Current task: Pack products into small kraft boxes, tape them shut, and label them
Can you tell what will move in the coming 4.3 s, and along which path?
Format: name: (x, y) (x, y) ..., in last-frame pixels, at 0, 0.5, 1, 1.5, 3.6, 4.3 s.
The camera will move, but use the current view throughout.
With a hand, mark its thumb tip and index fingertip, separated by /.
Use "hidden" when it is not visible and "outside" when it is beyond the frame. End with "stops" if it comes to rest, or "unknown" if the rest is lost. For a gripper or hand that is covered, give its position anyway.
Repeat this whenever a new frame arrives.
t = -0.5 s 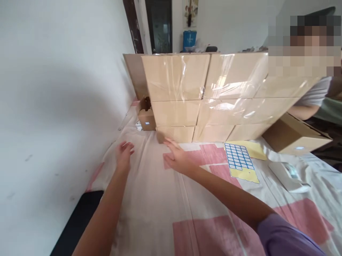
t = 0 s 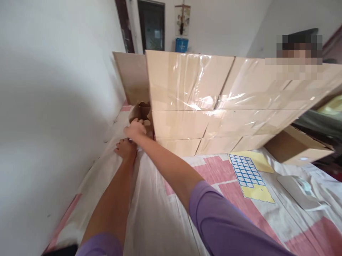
small kraft box with long flaps: (142, 119) (138, 129) (186, 235) outside outside outside
green tube with white cap: (127, 144) (121, 149) outside hidden outside hidden
left hand: (136, 140)/(133, 138) (128, 148)/(123, 146) outside unknown
right hand: (125, 129)/(136, 119) (121, 147)/(129, 127) (215, 208)/(208, 218) (309, 231)/(312, 254) outside outside/(301, 246)

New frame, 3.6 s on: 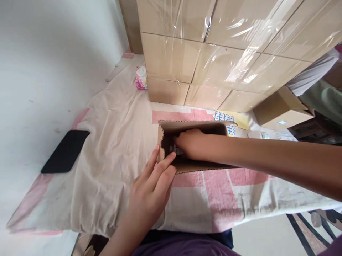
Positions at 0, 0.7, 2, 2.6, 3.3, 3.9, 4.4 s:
small kraft box with long flaps: (192, 146) (200, 148) (195, 147) stops
left hand: (168, 172)/(176, 172) (169, 162)/(159, 140) (206, 156)/(198, 135) (207, 157)/(199, 135) (256, 181)/(274, 180) (265, 156)/(268, 132) (264, 156)/(266, 132)
right hand: (176, 152)/(176, 150) (242, 157)/(224, 140) (220, 145)/(210, 135) (234, 153)/(225, 139) (266, 138)/(266, 142) (269, 146)/(281, 149) (277, 160)/(281, 166)

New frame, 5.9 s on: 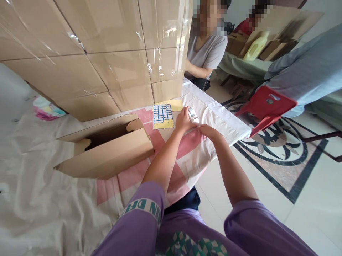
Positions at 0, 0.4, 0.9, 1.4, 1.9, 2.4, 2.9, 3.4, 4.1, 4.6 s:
small kraft box with long flaps: (107, 148) (107, 148) (107, 148) (115, 148) (120, 147) (125, 146) (123, 144) (123, 144) (121, 145) (120, 146)
strip of clear tape: hidden hidden (189, 124) (139, 138) (124, 139) (124, 140) (120, 140) (107, 128) (116, 139) (117, 142)
left hand: (197, 125)/(190, 107) (197, 125)/(190, 107) (190, 132)/(193, 123) (94, 142)/(76, 119) (109, 150)/(110, 137) (119, 160)/(109, 136) (119, 160)/(111, 144) (117, 161)/(111, 147) (115, 161)/(110, 147) (115, 160)/(106, 135)

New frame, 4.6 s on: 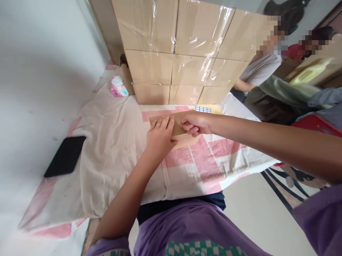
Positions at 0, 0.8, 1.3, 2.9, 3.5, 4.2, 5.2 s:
small kraft box with long flaps: (174, 130) (175, 129) (175, 129) (181, 125) (181, 122) stops
sheet of blue-bordered labels: (204, 111) (204, 111) (204, 111) (204, 111) (204, 111) (204, 111) (216, 116)
left hand: (173, 140)/(174, 118) (175, 139)/(177, 120) (177, 138)/(177, 121) (179, 138)/(176, 119) (224, 151)/(228, 139) (215, 139)/(216, 133) (211, 126)/(205, 120)
right hand: (181, 126)/(187, 122) (184, 131)/(190, 128) (183, 132)/(181, 126) (194, 148)/(184, 145) (219, 114)/(218, 114) (227, 112)/(223, 113) (209, 121)/(209, 121)

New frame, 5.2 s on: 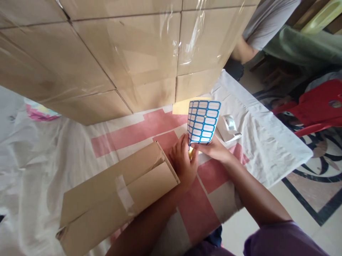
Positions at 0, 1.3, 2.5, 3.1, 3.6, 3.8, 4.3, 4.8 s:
small kraft box with long flaps: (118, 199) (118, 199) (138, 182) (132, 184) (128, 185) (123, 188) (120, 191) (116, 200)
strip of clear tape: (125, 194) (125, 194) (125, 194) (125, 194) (125, 194) (125, 194) (111, 215) (113, 210)
blue-bordered label sticker: hidden (196, 146) (188, 148) (178, 169) (177, 164) (177, 164) (181, 151) (169, 172)
left hand: (196, 147)/(187, 135) (191, 148)/(185, 143) (129, 196)/(121, 167) (109, 201)/(110, 181) (107, 207)/(105, 195) (105, 223)/(103, 213) (95, 211)/(103, 195) (99, 202)/(106, 195)
right hand: (191, 145)/(191, 140) (198, 137)/(199, 151) (190, 150)/(191, 154) (178, 173)/(181, 174) (178, 167)/(182, 169) (177, 167)/(182, 169) (179, 164)/(180, 157) (155, 191)/(164, 175)

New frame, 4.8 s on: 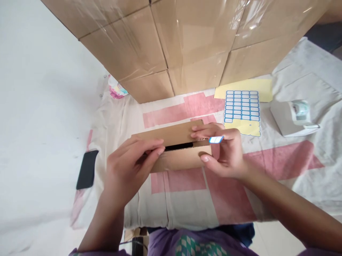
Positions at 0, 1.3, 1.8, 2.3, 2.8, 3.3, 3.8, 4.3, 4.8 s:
small kraft box with long flaps: (172, 147) (173, 147) (174, 146) (165, 154) (163, 154) stops
strip of clear tape: (162, 161) (167, 154) (168, 157) hidden hidden hidden hidden hidden hidden
blue-bordered label sticker: (216, 139) (216, 139) (217, 136) (208, 143) (208, 156) stops
left hand: (157, 149)/(162, 145) (166, 139)/(164, 132) (166, 142)/(164, 141) (161, 155)/(164, 147) (160, 155)/(164, 142) stops
right hand: (198, 155)/(211, 140) (204, 152)/(212, 142) (205, 151)/(218, 141) (207, 144)/(214, 152) (207, 159)/(215, 164) (207, 158)/(213, 163) (207, 159)/(211, 164) (206, 156)/(209, 160) (207, 158)/(209, 161)

